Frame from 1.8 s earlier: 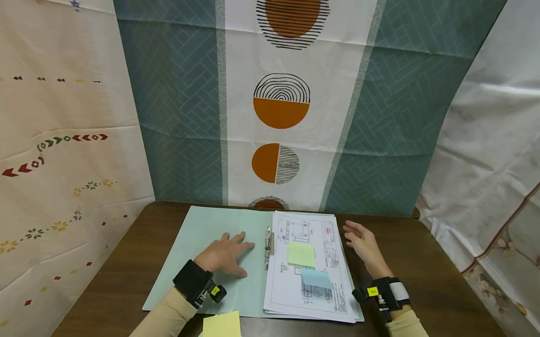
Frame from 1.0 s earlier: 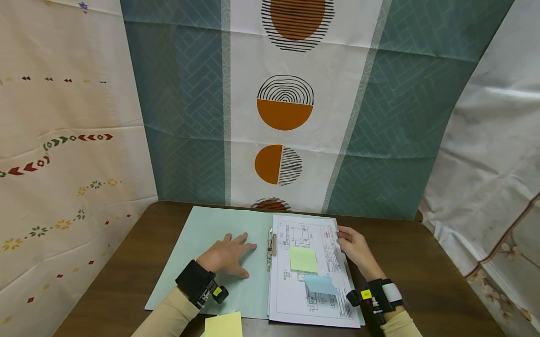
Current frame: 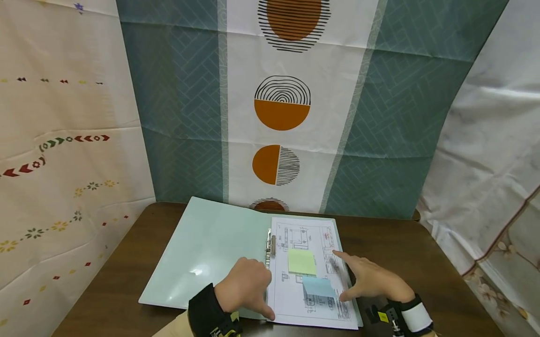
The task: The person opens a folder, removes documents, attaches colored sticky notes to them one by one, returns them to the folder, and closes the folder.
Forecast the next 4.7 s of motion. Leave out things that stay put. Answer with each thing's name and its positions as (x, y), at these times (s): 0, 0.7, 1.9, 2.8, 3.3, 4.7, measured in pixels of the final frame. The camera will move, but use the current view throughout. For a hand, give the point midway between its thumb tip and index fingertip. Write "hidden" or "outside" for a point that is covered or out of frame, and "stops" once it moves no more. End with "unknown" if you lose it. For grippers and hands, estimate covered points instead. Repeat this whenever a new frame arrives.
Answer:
left hand: (262, 308) (262, 308) (272, 301) (276, 319) (275, 320) (270, 313)
right hand: (333, 276) (326, 292) (324, 277) (316, 255) (282, 234) (264, 241)

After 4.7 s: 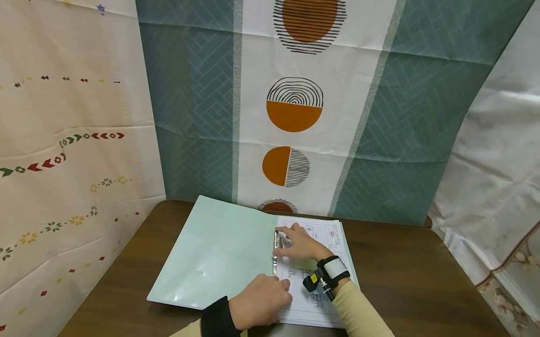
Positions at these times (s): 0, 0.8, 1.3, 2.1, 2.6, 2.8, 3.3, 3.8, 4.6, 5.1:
left hand: (278, 315) (276, 313) (277, 313) (276, 314) (279, 320) (279, 321) (282, 322) (282, 323) (277, 327) (275, 326)
right hand: (272, 242) (273, 234) (274, 245) (271, 260) (269, 262) (271, 263) (272, 266) (272, 270) (272, 277) (272, 278)

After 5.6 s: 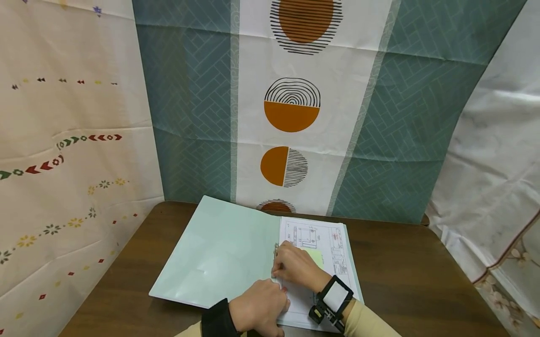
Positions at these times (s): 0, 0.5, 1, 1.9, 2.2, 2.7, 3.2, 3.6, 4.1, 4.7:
left hand: (275, 325) (276, 328) (276, 328) (276, 324) (273, 315) (274, 314) (275, 309) (238, 257) (177, 234) (179, 231)
right hand: (271, 277) (272, 275) (271, 273) (272, 265) (307, 248) (333, 255) (334, 268) stops

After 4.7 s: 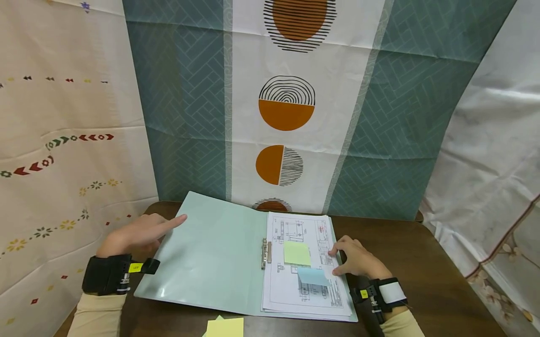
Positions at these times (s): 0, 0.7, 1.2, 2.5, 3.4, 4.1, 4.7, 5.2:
light green folder: (251, 260) (250, 258) (251, 258) (263, 253) (274, 250) (280, 259) (279, 263) (278, 264)
left hand: (173, 231) (176, 206) (178, 206) (251, 240) (247, 245) (251, 253) (255, 260) (254, 262)
right hand: (330, 267) (329, 266) (330, 267) (326, 266) (310, 260) (308, 231) (296, 257) (296, 265)

